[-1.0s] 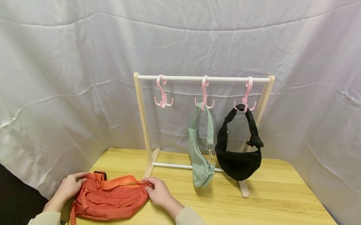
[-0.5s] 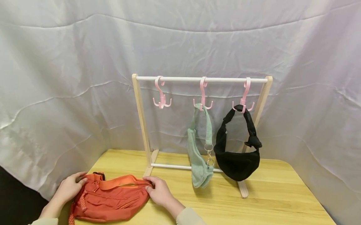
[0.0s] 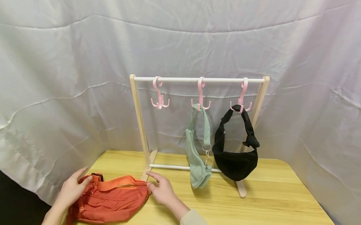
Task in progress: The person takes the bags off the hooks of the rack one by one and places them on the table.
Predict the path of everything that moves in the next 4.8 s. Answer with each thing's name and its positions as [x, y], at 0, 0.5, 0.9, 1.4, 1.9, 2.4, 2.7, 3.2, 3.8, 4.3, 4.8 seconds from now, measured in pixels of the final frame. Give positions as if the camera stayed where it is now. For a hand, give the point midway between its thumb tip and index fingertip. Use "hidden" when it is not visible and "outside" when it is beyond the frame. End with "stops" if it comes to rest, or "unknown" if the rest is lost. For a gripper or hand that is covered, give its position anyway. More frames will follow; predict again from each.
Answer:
left hand: [92, 171] [98, 166] [105, 163] [118, 157] [131, 155] [145, 153] [153, 151] [164, 143] [171, 131] [178, 122] [184, 114]
right hand: [148, 178] [153, 172] [159, 169] [167, 166] [177, 165] [190, 166] [196, 165] [204, 154] [213, 133] [215, 112] [207, 98]

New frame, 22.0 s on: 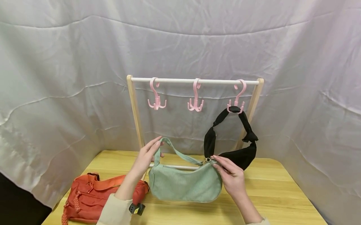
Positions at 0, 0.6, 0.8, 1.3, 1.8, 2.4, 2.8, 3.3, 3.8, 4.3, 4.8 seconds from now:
mint green shoulder bag: [185, 183] [186, 183] [188, 184] [188, 184] [188, 185] [183, 189] [182, 194] stops
left hand: [161, 139] [158, 145] [159, 149] [161, 154] [164, 163] [159, 164] [159, 167] stops
right hand: [215, 162] [216, 162] [217, 163] [218, 163] [217, 163] [212, 165] [209, 168] [206, 171] [205, 173] stops

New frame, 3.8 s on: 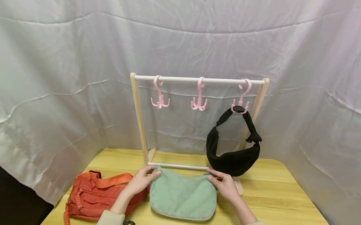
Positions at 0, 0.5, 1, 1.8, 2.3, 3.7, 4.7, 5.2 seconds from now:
left hand: [161, 170] [162, 167] [162, 168] [162, 171] [162, 172] [166, 170] [179, 161] [188, 154]
right hand: [207, 173] [207, 173] [205, 172] [203, 175] [204, 175] [208, 173] [212, 165] [218, 157]

